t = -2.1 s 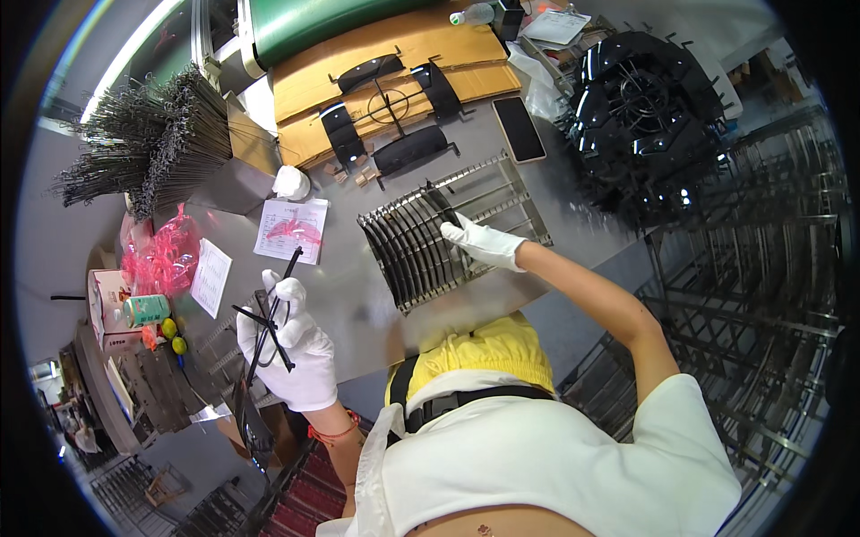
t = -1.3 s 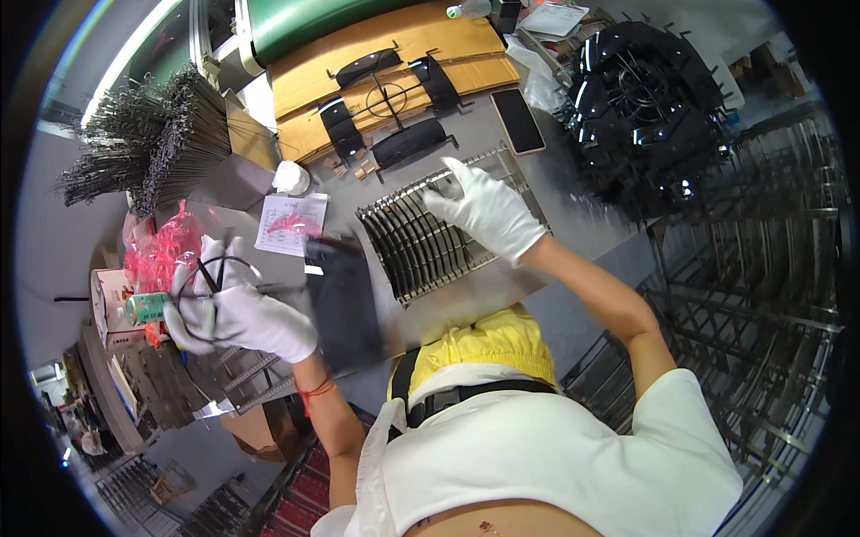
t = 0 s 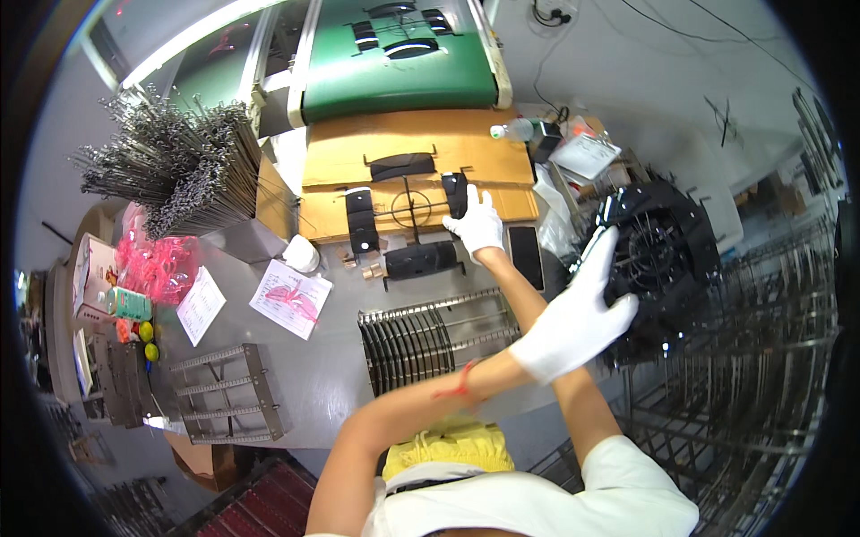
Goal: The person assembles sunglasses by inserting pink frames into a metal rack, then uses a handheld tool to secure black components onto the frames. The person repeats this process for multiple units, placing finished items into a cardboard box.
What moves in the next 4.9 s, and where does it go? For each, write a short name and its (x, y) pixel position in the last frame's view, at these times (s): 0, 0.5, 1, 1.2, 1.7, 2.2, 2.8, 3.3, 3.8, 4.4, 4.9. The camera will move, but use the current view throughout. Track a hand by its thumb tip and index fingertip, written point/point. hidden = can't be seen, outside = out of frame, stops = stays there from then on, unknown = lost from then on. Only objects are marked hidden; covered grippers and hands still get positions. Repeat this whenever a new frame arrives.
black lens sprue with ring hub: (411, 208) (389, 239) (326, 334) (317, 353) (361, 384) (437, 448) (287, 393) (296, 383) (722, 147) hidden hidden
black lens sprue with ring hub: (402, 27) (402, 27) (402, 27) (402, 27) (402, 27) (402, 27) (402, 27) (402, 27) (402, 27) (402, 27) (400, 51)
curved black lens: hidden hidden (459, 331) (448, 346) hidden hidden hidden hidden hidden hidden hidden
left hand: (613, 299)/(598, 240) (380, 259)/(345, 232) (285, 326)/(299, 279) (280, 328)/(317, 292) (315, 332)/(368, 331) (404, 373)/(461, 399) (225, 372)/(227, 332) (275, 335)/(239, 315) (545, 245)/(536, 177) (293, 303)/(289, 293) (279, 352)/(272, 348)
right hand: (448, 224)/(476, 189) (449, 238)/(450, 202) (466, 367)/(469, 364) (449, 356)/(469, 328) (476, 338)/(469, 312) (434, 352)/(430, 293) (467, 352)/(469, 345) (489, 333)/(486, 329) (467, 373)/(493, 332) (434, 85)/(454, 73) (441, 63)/(461, 47)

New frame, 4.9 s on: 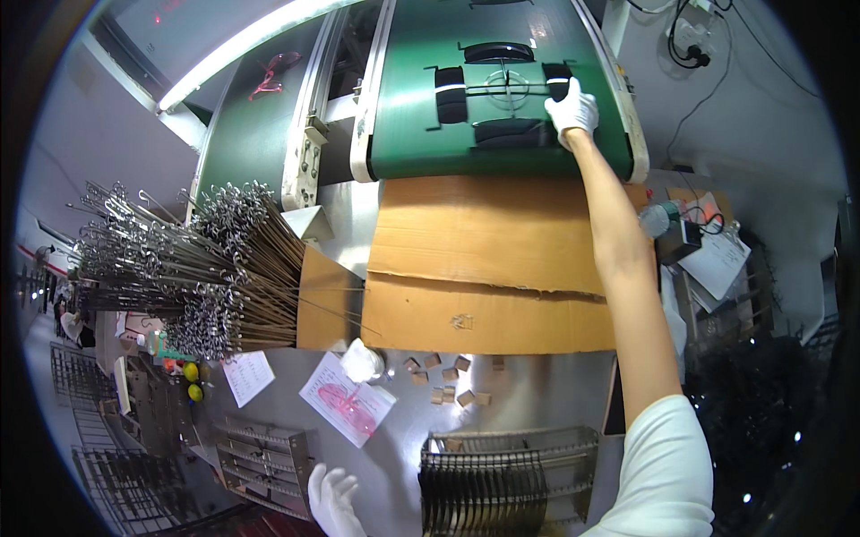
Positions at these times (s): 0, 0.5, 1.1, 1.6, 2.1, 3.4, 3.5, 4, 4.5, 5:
black lens sprue with ring hub: (507, 89) outside outside outside outside hidden hidden outside hidden hidden
left hand: (326, 474)/(320, 459) (476, 483)/(415, 434) (358, 532)/(378, 496) outside outside outside outside outside/(266, 536) unknown
right hand: (557, 104)/(582, 83) (522, 443)/(526, 408) (551, 490)/(562, 461) (525, 516)/(540, 491) (558, 488)/(562, 484) (550, 513)/(565, 491) outside/(521, 531) (567, 488)/(571, 481) (559, 481)/(570, 449) (575, 495)/(592, 458)

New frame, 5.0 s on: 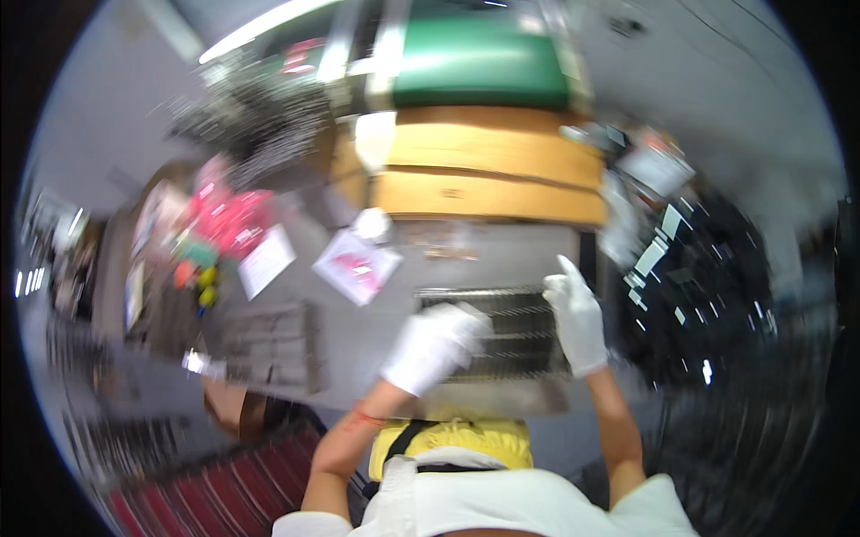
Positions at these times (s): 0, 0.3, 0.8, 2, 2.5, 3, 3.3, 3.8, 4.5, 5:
pink lens sprue with S-shaped runner: (301, 56) (301, 56) (301, 56) (322, 210) (238, 219) (173, 72) (152, 83) (144, 177) hidden hidden
pink lens sprue with S-shaped runner: hidden hidden hidden (153, 133) (153, 133) (153, 133) (153, 133) (153, 133) (153, 133) (173, 123)
left hand: (475, 335)/(481, 328) (474, 413)/(462, 404) (246, 353)/(244, 338) (130, 266)/(136, 255) (103, 277)/(108, 270) (51, 200)/(54, 188) unknown
right hand: (549, 289)/(558, 265) (373, 310)/(371, 263) (291, 192)/(303, 189) (148, 246)/(150, 265) (85, 270)/(102, 279) unknown

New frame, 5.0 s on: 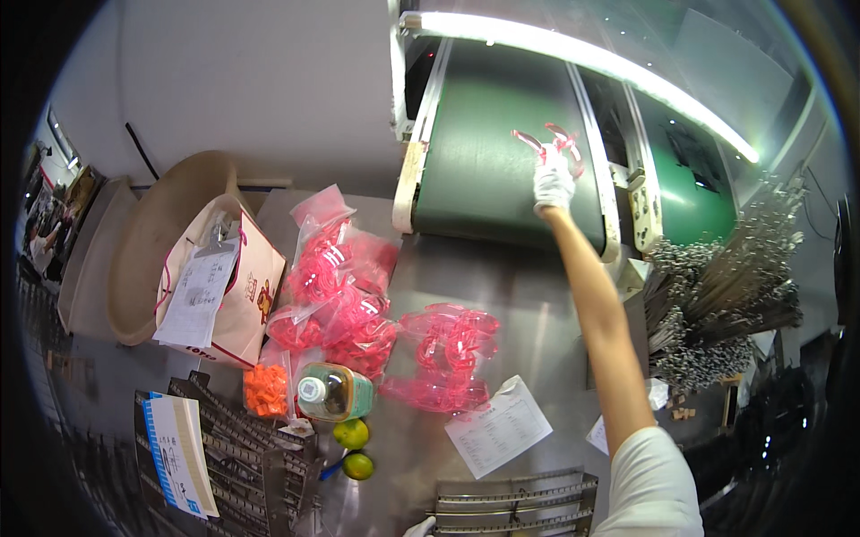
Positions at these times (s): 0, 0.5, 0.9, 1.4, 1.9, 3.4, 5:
pink lens sprue with S-shaped runner: (558, 145) outside hidden hidden hidden outside hidden
left hand: (434, 536)/(432, 520) (501, 534)/(484, 487) unknown
right hand: (537, 158)/(539, 146) (738, 483)/(662, 488) unknown

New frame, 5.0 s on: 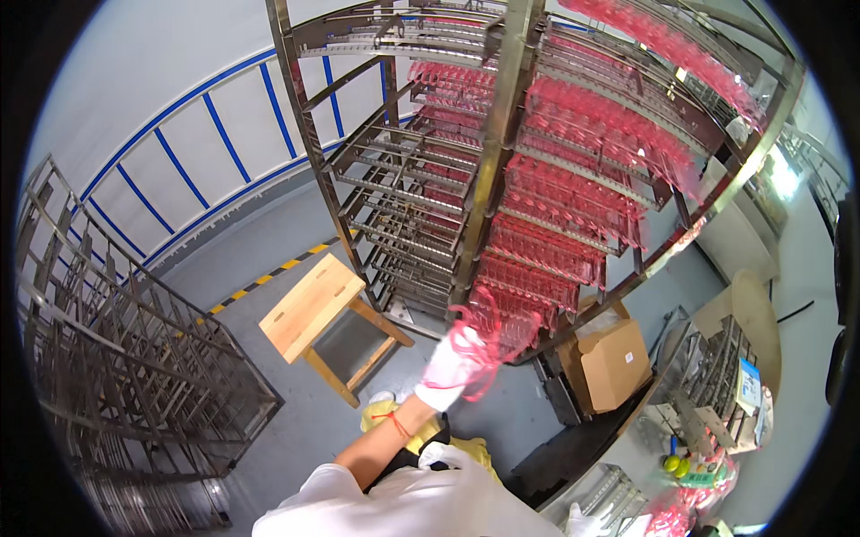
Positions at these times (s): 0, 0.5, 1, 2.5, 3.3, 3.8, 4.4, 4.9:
pink lens sprue with S-shaped runner: (481, 336) (232, 289) (215, 227) (628, 487) (479, 359) (356, 347) (207, 312) (269, 267)
small slotted metal rack: (607, 499) (607, 499) (607, 499) (582, 522) (510, 395) (424, 342) (334, 224) (400, 159)
large slotted metal rack: (410, 222) (410, 222) (350, 317) outside (577, 535) stops
left hand: (478, 356)/(478, 347) (235, 286)/(238, 272) (221, 240)/(220, 250) (622, 483)/(617, 485) (491, 365)/(499, 352) (375, 330)/(386, 334) (228, 303)/(220, 295) (257, 261)/(263, 252)
right hand: (574, 505)/(619, 498) (415, 186)/(406, 151) (336, 373)/(336, 331) outside outside (455, 418)/(473, 339) (327, 264)/(324, 216) (332, 204)/(354, 176)

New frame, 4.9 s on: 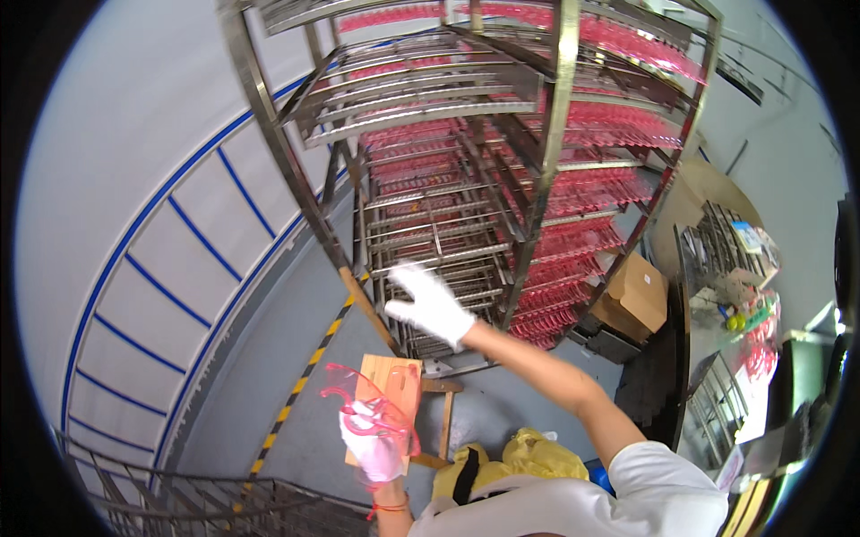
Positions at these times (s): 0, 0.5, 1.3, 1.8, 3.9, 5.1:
pink lens sprue with S-shaped runner: (376, 409) (619, 391) (693, 300) (718, 335) hidden hidden
large slotted metal rack: (715, 405) (715, 405) (715, 405) (715, 405) (713, 398) (770, 376)
pink translucent lens: hidden hidden (672, 388) (694, 372) stops
left hand: (363, 412)/(352, 400) (613, 383)/(617, 381) (693, 304)/(695, 304) (715, 341)/(721, 340) (754, 181)/(750, 175) (719, 352)/(724, 344)
right hand: (391, 308)/(395, 268) (633, 392)/(620, 376) (709, 368)/(704, 378) (746, 349)/(744, 351) (707, 400)/(710, 404) (786, 343)/(793, 344)

